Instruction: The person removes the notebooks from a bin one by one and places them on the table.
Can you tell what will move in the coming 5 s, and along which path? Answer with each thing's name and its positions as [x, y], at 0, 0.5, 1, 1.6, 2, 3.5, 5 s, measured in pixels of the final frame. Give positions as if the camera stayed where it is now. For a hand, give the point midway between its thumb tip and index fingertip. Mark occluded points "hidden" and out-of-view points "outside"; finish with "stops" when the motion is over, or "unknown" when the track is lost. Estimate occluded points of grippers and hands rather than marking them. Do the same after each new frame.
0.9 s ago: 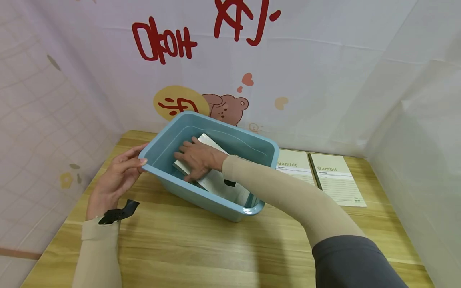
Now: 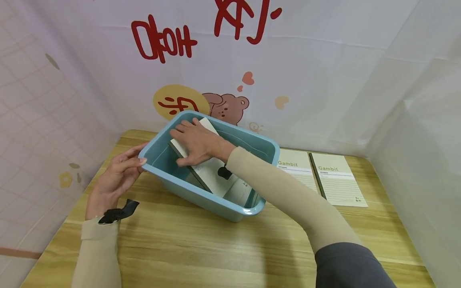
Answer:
pale green Gambit notebook: [207, 158] [209, 149] [215, 143] [252, 128] [267, 119] [331, 200] [358, 249]
right hand: [173, 150] [179, 130] [185, 120] [226, 96] [258, 83] [329, 170] [330, 211]

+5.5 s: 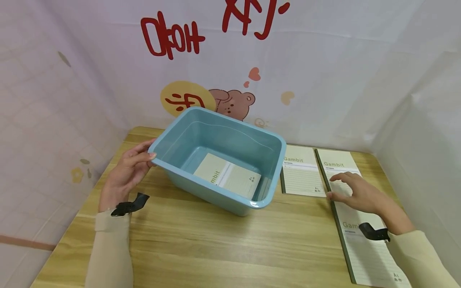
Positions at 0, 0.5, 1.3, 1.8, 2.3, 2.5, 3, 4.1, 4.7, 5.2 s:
right hand: [332, 189] [325, 168] [298, 137] [275, 125] [248, 122] [235, 125] [208, 136] [191, 161] [194, 174] [197, 178]

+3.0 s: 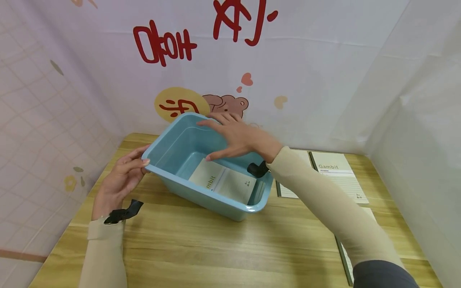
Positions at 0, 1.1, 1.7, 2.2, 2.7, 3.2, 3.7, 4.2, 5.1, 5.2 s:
pale green Gambit notebook: [222, 182] [222, 182] [222, 182] [222, 182] [223, 183] [223, 182] [223, 176] [220, 169] [217, 155] [217, 154]
right hand: [201, 140] [186, 166] [189, 179] [192, 182] [194, 182] [196, 180] [192, 177] [186, 168] [184, 146] [184, 144]

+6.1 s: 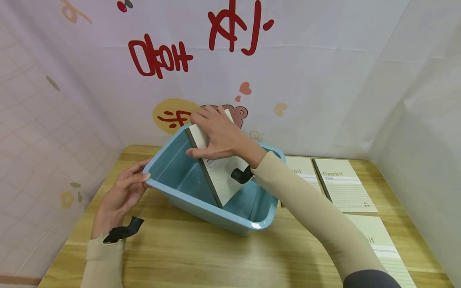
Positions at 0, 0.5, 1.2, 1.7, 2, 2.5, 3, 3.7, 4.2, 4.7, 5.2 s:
pale green Gambit notebook: [222, 158] [232, 148] [276, 134] [297, 146] [312, 159] [320, 188] [317, 216] [313, 239] [316, 242] [316, 245] [316, 249]
right hand: [189, 138] [201, 124] [245, 100] [277, 116] [293, 129] [299, 161] [294, 188] [286, 210] [288, 213] [287, 216] [290, 217]

